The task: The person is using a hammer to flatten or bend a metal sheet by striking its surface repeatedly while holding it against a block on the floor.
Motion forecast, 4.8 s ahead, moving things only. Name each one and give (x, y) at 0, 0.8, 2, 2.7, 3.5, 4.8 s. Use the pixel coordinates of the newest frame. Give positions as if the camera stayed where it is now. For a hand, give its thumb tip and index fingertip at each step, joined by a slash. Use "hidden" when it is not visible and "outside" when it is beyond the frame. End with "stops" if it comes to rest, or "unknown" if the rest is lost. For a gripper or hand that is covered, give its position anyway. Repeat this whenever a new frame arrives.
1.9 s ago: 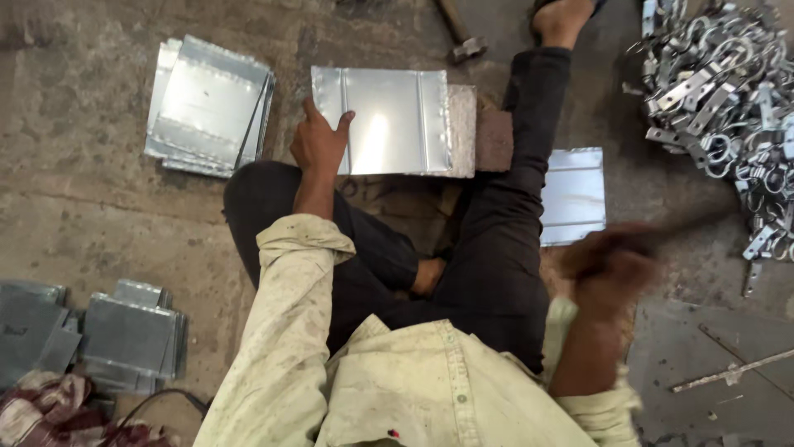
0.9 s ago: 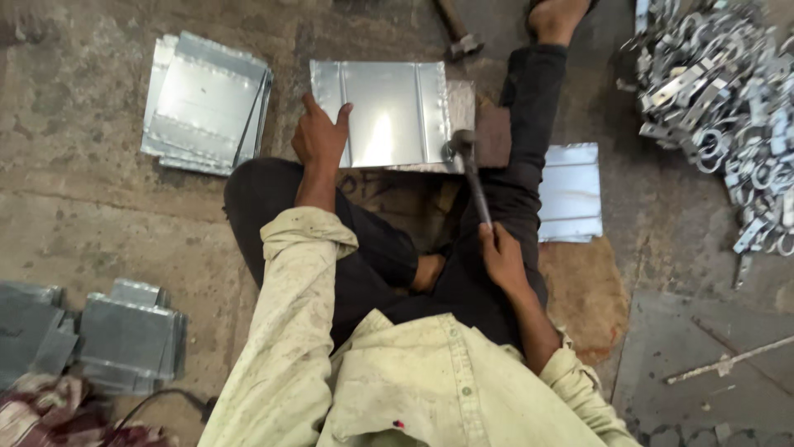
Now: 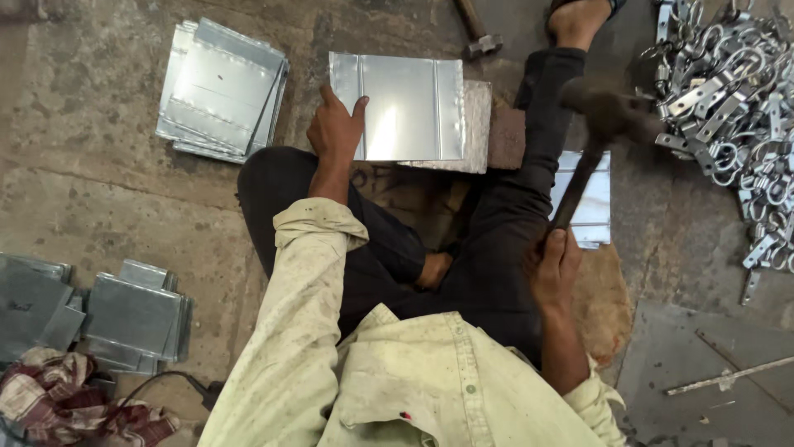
shiny ridged metal sheet: (398, 108) (402, 109) (432, 73) (420, 116) (414, 112) (419, 109)
dark-handled ball-peen hammer: (579, 180) (515, 184) (532, 173) (527, 184) (512, 152) (501, 122)
left hand: (366, 104)/(323, 91) (339, 97)/(329, 90) (437, 161)/(438, 127) (393, 142)/(347, 121) (388, 97)/(344, 84) (389, 92)/(347, 81)
right hand: (556, 233)/(537, 249) (511, 216)/(503, 236) (528, 198)/(515, 216) (514, 198)/(514, 192) (500, 164)/(516, 136) (503, 130)/(513, 97)

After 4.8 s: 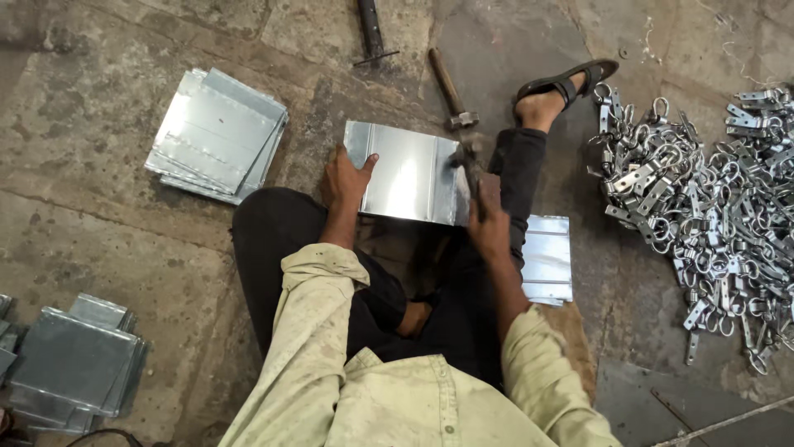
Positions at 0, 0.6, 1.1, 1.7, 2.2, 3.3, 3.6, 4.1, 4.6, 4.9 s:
shiny ridged metal sheet: (402, 174) (400, 168) (401, 170) (401, 169) (396, 170) (390, 160) (395, 153) (398, 157) stops
dark-handled ball-peen hammer: (475, 189) (479, 190) (503, 195) (484, 205) (489, 210) (464, 237) (447, 243) (611, 243) (472, 237) (695, 293)
left hand: (377, 157)/(338, 144) (375, 155)/(335, 141) (375, 156)/(339, 143) (376, 154)/(340, 144) (373, 153)/(339, 143) (370, 155)/(333, 152) (355, 147)/(337, 145) (379, 159)/(339, 150) stops
right hand: (477, 196)/(486, 169) (481, 206)/(490, 182) (488, 212)/(502, 184) (472, 219)/(486, 194) (484, 224)/(496, 204) (447, 263)/(458, 248) (440, 268)/(442, 278) (574, 281)/(545, 273) (485, 262)/(475, 274) (694, 316)/(649, 272)

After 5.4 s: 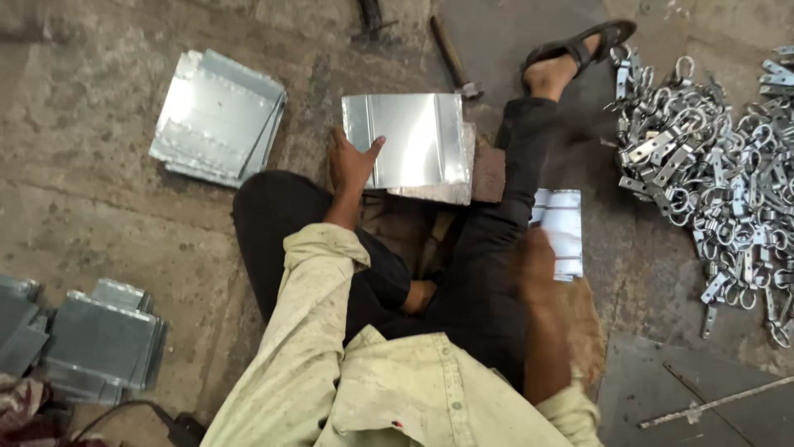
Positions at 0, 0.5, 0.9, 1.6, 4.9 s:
shiny ridged metal sheet: (403, 140) (404, 143) (400, 142) (408, 153) (419, 169)
dark-handled ball-peen hammer: (555, 192) (460, 219) (474, 235) (705, 275) (713, 218)
left hand: (383, 142)/(343, 131) (382, 145)/(337, 131) (377, 151)/(336, 145) (383, 154)/(343, 139) (393, 163)/(352, 156)
right hand: (522, 235)/(523, 241) (471, 240)/(472, 245) (476, 260)/(468, 275) (605, 302)/(571, 278) (696, 244)/(655, 222)

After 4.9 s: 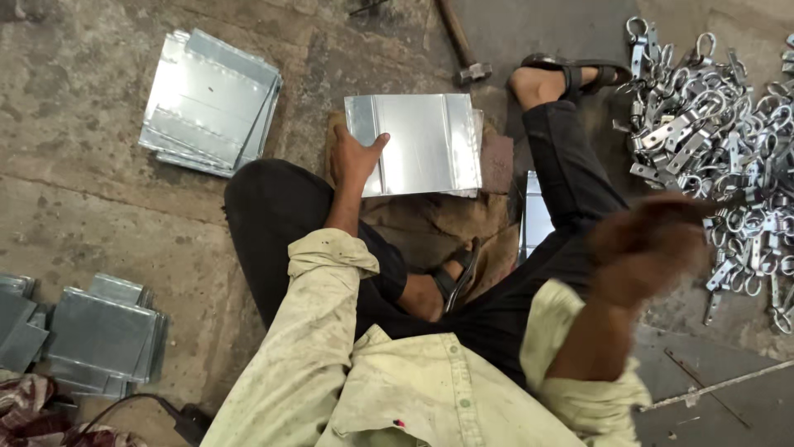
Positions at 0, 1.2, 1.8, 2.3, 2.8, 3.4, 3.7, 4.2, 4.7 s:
dark-handled ball-peen hammer: (713, 207) (515, 169) (483, 173) (559, 195) (729, 198) (701, 154) (492, 172) (711, 216) (635, 104)
right hand: (694, 233)/(654, 209) (517, 210)/(506, 220) (487, 206)/(483, 220) (583, 208)/(557, 191) (693, 213)/(661, 178) (675, 189)/(635, 168) (511, 183)/(498, 188) (662, 214)/(653, 173) (608, 156)/(587, 147)

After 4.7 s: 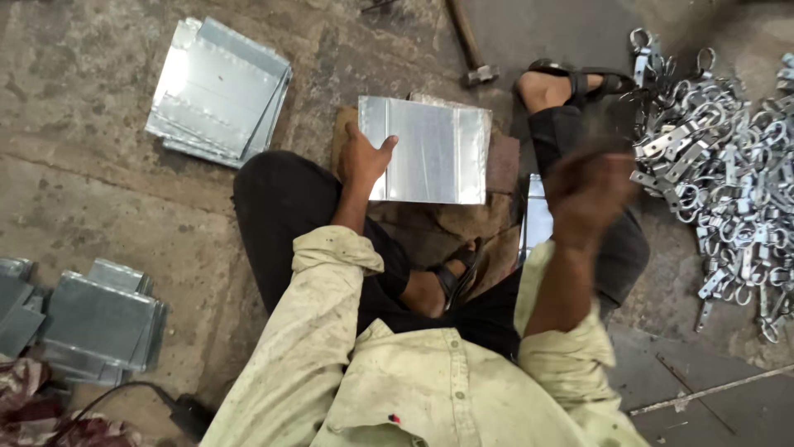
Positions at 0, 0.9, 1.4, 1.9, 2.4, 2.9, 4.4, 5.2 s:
shiny ridged metal sheet: (422, 150) (410, 115) (430, 128) (406, 109) (412, 106) (413, 110) (428, 108) (426, 100)
dark-handled ball-peen hammer: (645, 106) (542, 173) (537, 187) (534, 191) (509, 190) (512, 183) (550, 195) (562, 184)
left hand: (394, 141)/(353, 131) (379, 142)/(349, 134) (407, 105)/(377, 97) (386, 104)/(343, 95) (390, 100)/(344, 95) (393, 97)/(349, 89) (407, 99)/(366, 94) (405, 100)/(367, 96)
right hand: (616, 157)/(595, 148) (544, 202)/(522, 215) (530, 207)/(514, 216) (525, 221)/(508, 227) (507, 219)/(504, 224) (512, 221)/(504, 230) (528, 240)/(517, 249) (540, 233)/(533, 238)

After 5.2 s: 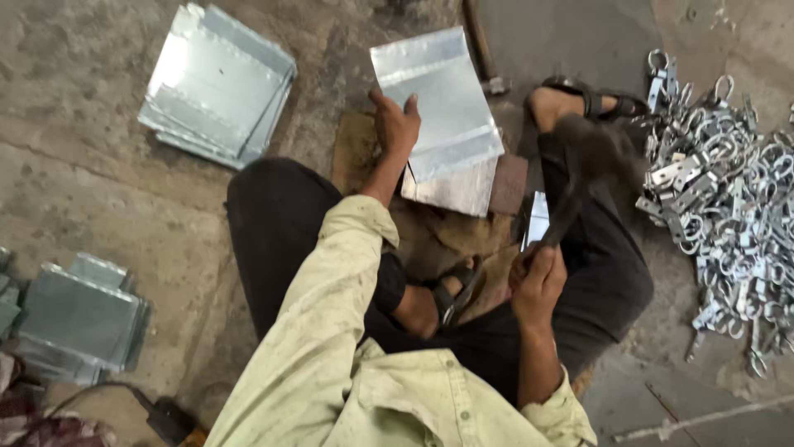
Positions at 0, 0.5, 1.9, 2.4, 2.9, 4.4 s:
shiny ridged metal sheet: (437, 104) (440, 109) (426, 131) (426, 111) (427, 119) (426, 110)
dark-handled ball-peen hammer: (567, 205) (518, 232) (492, 220) (478, 219) (593, 230) (770, 296)
left hand: (415, 102)/(376, 94) (417, 97)/(377, 88) (396, 125)/(366, 101) (396, 111)/(359, 89) (396, 116)/(362, 96) (395, 104)/(359, 82)
right hand: (540, 253)/(532, 257) (497, 262)/(492, 259) (483, 251)/(477, 246) (473, 247)/(469, 269) (545, 274)/(547, 257) (705, 314)/(660, 283)

